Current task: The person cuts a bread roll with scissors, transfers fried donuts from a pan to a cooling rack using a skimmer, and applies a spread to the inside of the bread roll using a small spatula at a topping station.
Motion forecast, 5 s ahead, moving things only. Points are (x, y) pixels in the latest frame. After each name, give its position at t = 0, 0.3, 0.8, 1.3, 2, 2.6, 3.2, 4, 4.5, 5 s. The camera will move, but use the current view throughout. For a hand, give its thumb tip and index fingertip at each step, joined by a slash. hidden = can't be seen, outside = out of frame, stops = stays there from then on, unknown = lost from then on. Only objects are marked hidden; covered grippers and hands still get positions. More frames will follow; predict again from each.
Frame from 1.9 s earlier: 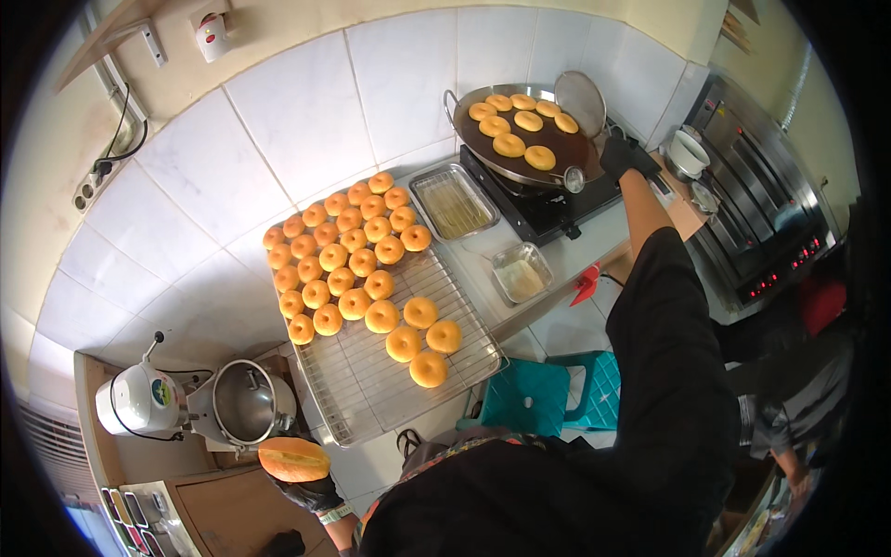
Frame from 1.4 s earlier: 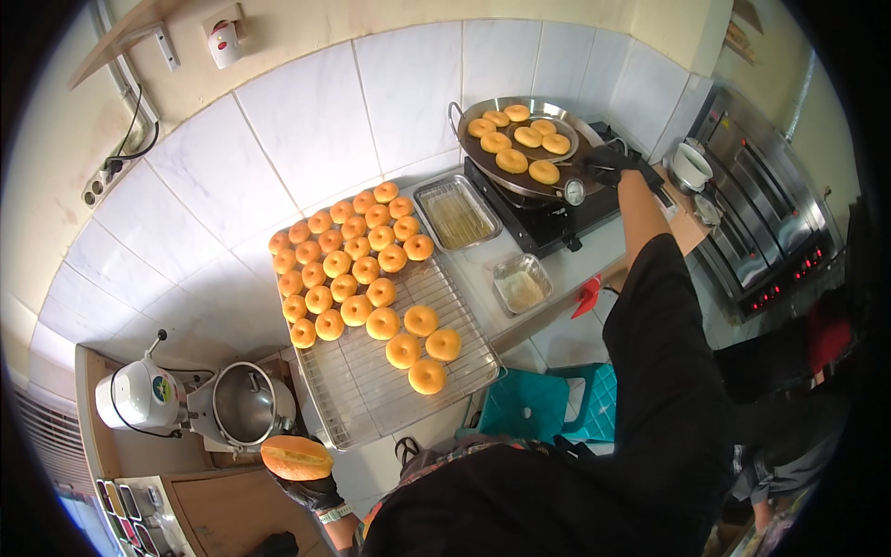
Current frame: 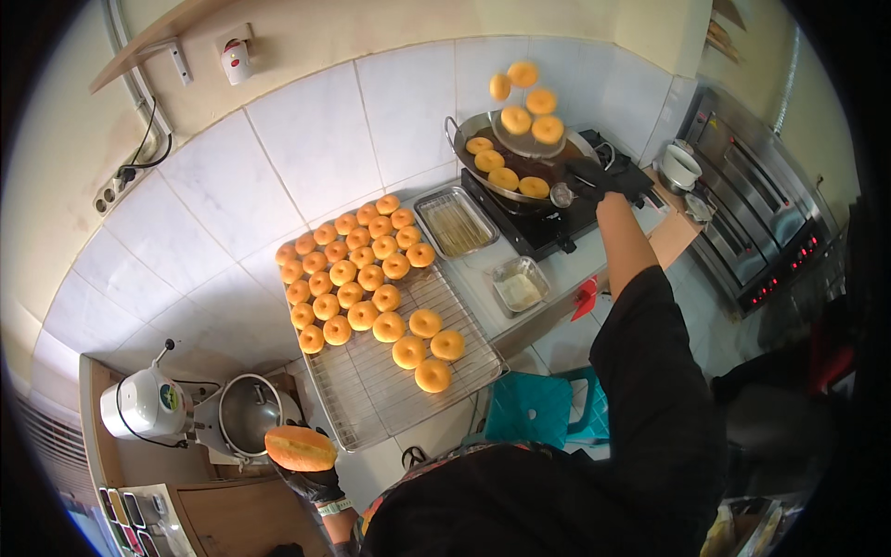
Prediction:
split oblong bread roll: (301, 448) (299, 450) (299, 452) (290, 465) (289, 476) (289, 471) (293, 467) (297, 452) (297, 449) (293, 459)
round mesh skimmer: (530, 136) (527, 142) (491, 124) (434, 195) (445, 214) (449, 215) (443, 204) (446, 293) (429, 227) (551, 153)
golden ring donut: (547, 130) (544, 149) (517, 129) (458, 202) (461, 218) (459, 201) (458, 214) (463, 291) stops
golden ring donut: (517, 120) (511, 144) (483, 132) (427, 204) (427, 217) (424, 202) (431, 215) (423, 299) (411, 303) (411, 303)
golden ring donut: (542, 102) (537, 132) (507, 110) (452, 185) (459, 200) (458, 176) (458, 193) (440, 272) (413, 277) (413, 277)
golden ring donut: (522, 74) (513, 121) (478, 105) (425, 180) (435, 197) (431, 172) (433, 187) (446, 321) (435, 337) (435, 337)
golden ring donut: (500, 86) (521, 135) (486, 117) (432, 191) (437, 208) (436, 187) (429, 198) (424, 269) (422, 314) (422, 314)
left hand: (271, 457)/(277, 433) (272, 457)/(277, 434) (273, 461)/(278, 436) (265, 478)/(271, 455) (276, 485)/(271, 467) (269, 484)/(269, 464) (268, 478)/(273, 454) (269, 461)/(276, 437) (270, 457)/(276, 434) (270, 469)/(276, 446)
right hand: (566, 157)/(559, 162) (567, 158)/(561, 163) (569, 142)/(565, 149) (472, 239)/(478, 246) (472, 250)/(472, 254) (472, 260)/(473, 264) (472, 259)/(475, 265) (525, 356)/(514, 338) (519, 311)/(513, 273) (585, 176)/(585, 169)

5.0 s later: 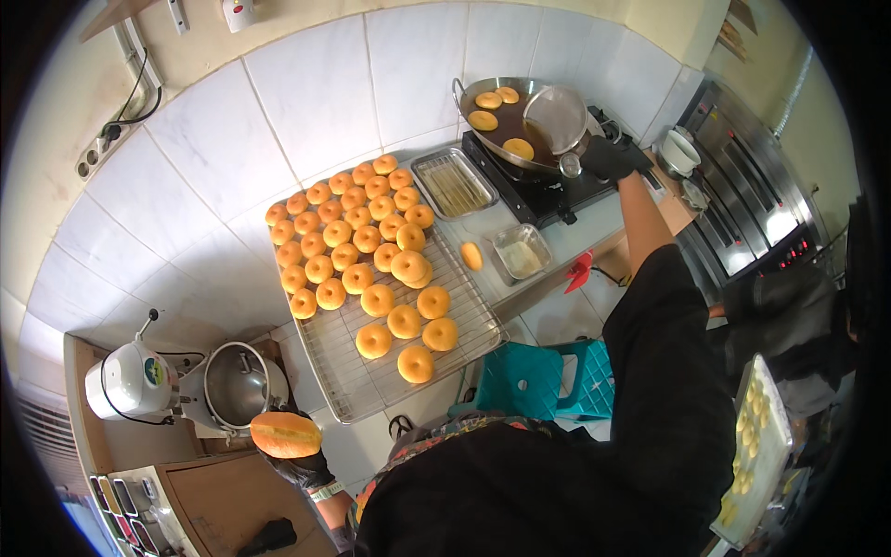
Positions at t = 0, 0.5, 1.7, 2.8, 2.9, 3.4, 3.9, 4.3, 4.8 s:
split oblong bread roll: (285, 434) hidden (290, 433) (290, 424) (288, 424) (284, 429) (282, 435) (282, 437) (282, 457)
round mesh skimmer: (555, 121) (499, 127) (517, 114) (547, 104) (546, 105) (530, 106) (520, 86) (406, 111) (447, 184)
golden ring donut: (518, 149) (496, 129) (516, 121) (542, 110) (541, 111) (526, 110) (520, 93) (406, 119) (444, 184)
golden ring donut: (482, 120) (483, 112) (506, 106) (527, 91) (526, 92) (510, 91) (507, 72) (387, 100) (429, 169)
golden ring donut: (487, 100) (487, 100) (528, 104) (553, 98) (552, 100) (535, 92) (535, 79) (419, 100) (449, 168)
golden ring donut: (507, 95) (507, 95) (507, 95) (575, 95) (576, 101) (556, 112) (549, 98) (440, 120) (467, 185)
right hand: (589, 147)/(589, 139) (554, 123)/(549, 128) (563, 123)/(557, 125) (590, 132)/(586, 132) (587, 131)/(583, 132) (574, 140)/(573, 146) (588, 124)/(586, 130) (500, 129)/(499, 139) (474, 220)/(476, 226)

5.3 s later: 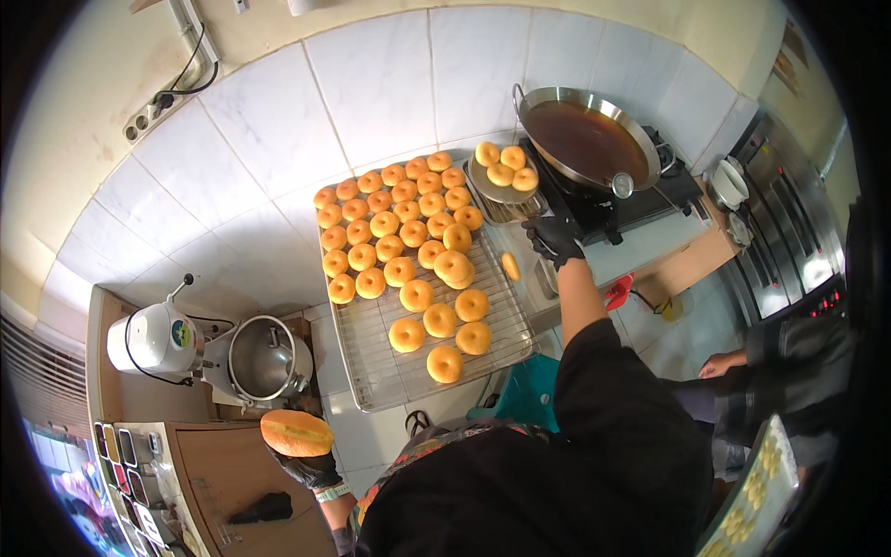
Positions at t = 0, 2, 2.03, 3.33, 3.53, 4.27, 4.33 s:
split oblong bread roll: (297, 433) (308, 418) (308, 416) (327, 371) (319, 386) (318, 426) (315, 424)
round mesh skimmer: (503, 178) (470, 196) (461, 206) (413, 234) (481, 177) (496, 165) (496, 165)
golden ring donut: (500, 174) (456, 215) (448, 227) (379, 355) stops
golden ring donut: (487, 155) (448, 187) (439, 199) (359, 329) stops
golden ring donut: (512, 157) (474, 167) (464, 177) (389, 293) stops
golden ring donut: (525, 180) (481, 197) (472, 206) (389, 323) stops
left hand: (272, 443)/(276, 420) (277, 428)/(288, 401) (278, 427)/(289, 400) (297, 363)/(317, 345) (287, 380)/(307, 360) (285, 426)/(303, 406) (283, 425)/(301, 404)
right hand: (527, 223)/(525, 231) (548, 266)/(542, 250) (545, 275)/(537, 258) (524, 320)/(515, 284) (529, 268)/(527, 249) (450, 279)/(454, 241) (452, 280)/(455, 244)

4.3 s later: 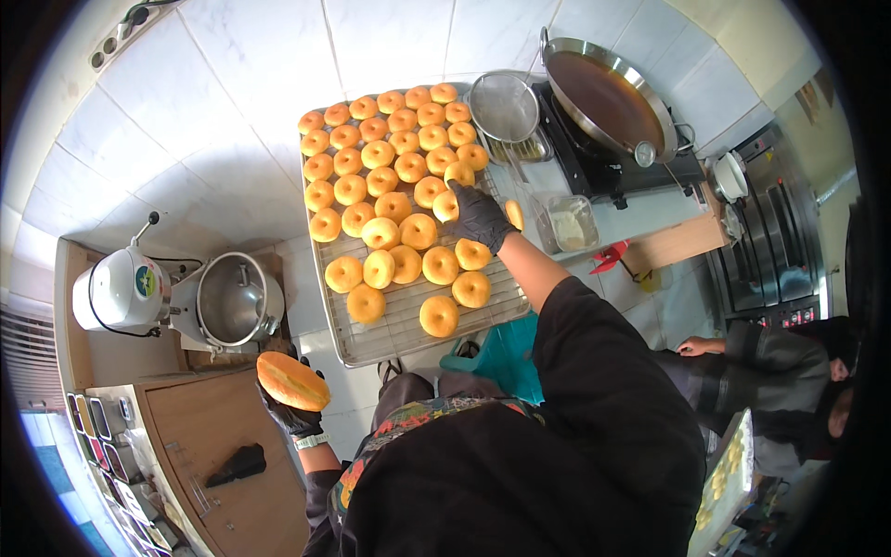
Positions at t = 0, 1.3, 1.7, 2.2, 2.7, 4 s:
split oblong bread roll: (292, 382) (264, 373) (256, 378) (259, 364) (268, 353) (247, 332)
golden ring donut: (514, 213) (512, 248) stops
golden ring donut: (447, 206) (474, 212) (473, 212) (464, 181) (465, 194) (465, 193)
left hand: (258, 386)/(276, 360) (234, 372)/(251, 350) (223, 378)/(239, 356) (226, 365)/(243, 341) (233, 353)/(249, 332) (217, 323)/(239, 306)
right hand: (447, 224)/(453, 184) (513, 230)/(524, 220) (467, 219)/(481, 208) (468, 187)/(459, 155) (475, 209)/(478, 187) (445, 283)/(451, 252)

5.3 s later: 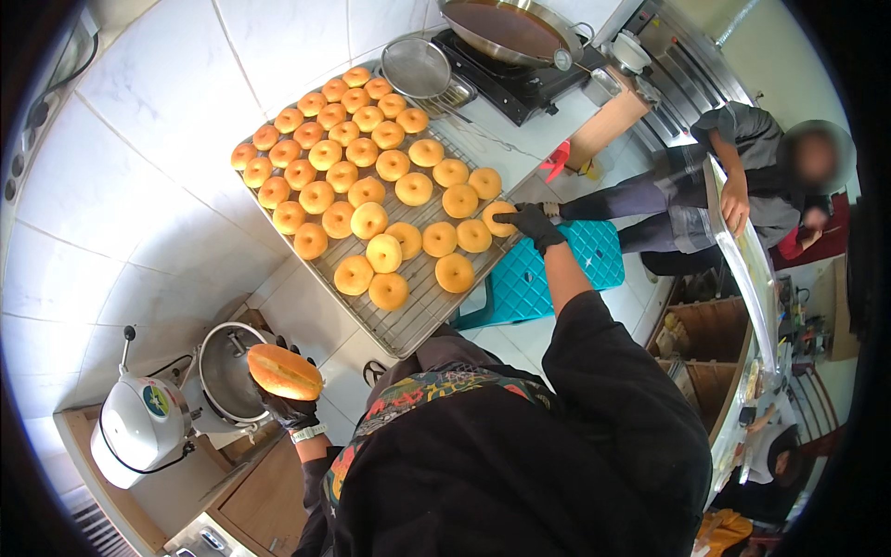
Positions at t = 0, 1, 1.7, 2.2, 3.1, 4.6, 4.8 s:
split oblong bread roll: (284, 372) (286, 393) (279, 404) (282, 408) (277, 424) (432, 533) (457, 549)
golden ring donut: (384, 252) (384, 252) (387, 253) (411, 258) (411, 258) hidden hidden
golden ring donut: (404, 241) (404, 241) (404, 241) (396, 223) (408, 216) hidden hidden
left hand: (256, 378)/(268, 352) (252, 400)/(262, 372) (250, 417)/(254, 388) (251, 424)/(256, 394) (252, 439)/(252, 413) (428, 554)/(410, 539) outside
right hand: (495, 219)/(507, 211) (415, 244)/(422, 221) (400, 260)/(392, 232) (397, 248)/(389, 212) (369, 282)/(362, 256) (455, 424)/(451, 404) (418, 530)/(371, 529)

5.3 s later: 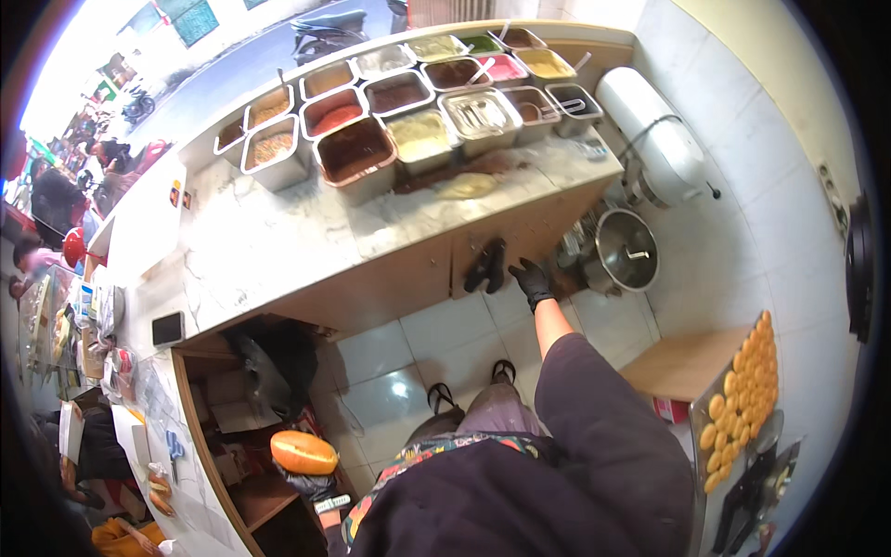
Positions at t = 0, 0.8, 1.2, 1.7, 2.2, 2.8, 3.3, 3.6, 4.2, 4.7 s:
split oblong bread roll: (303, 453) (292, 214) (298, 162) (293, 171) (293, 169) (317, 181) (344, 156) (365, 160) (355, 148) (370, 152)
metal spreading spoon: hidden (439, 147) (427, 139) (424, 130) (434, 143) (422, 154) (438, 121) (385, 115) (394, 122) (387, 119)
left hand: (272, 460)/(281, 433) (255, 222)/(274, 192) (254, 164)/(279, 140) (253, 167)/(284, 145) (255, 166)/(284, 147) (296, 196)/(306, 179) (356, 173)/(341, 145) (380, 181)/(370, 155) (370, 167)/(358, 145) (386, 173)/(372, 144)
right hand: (508, 265)/(516, 256) (453, 164)/(454, 144) (435, 133)/(444, 129) (437, 107)/(440, 101) (446, 121)/(447, 119) (445, 159)/(450, 162) (482, 131)/(479, 135) (440, 120)/(441, 119) (459, 137)/(451, 121) (443, 138)/(436, 115)

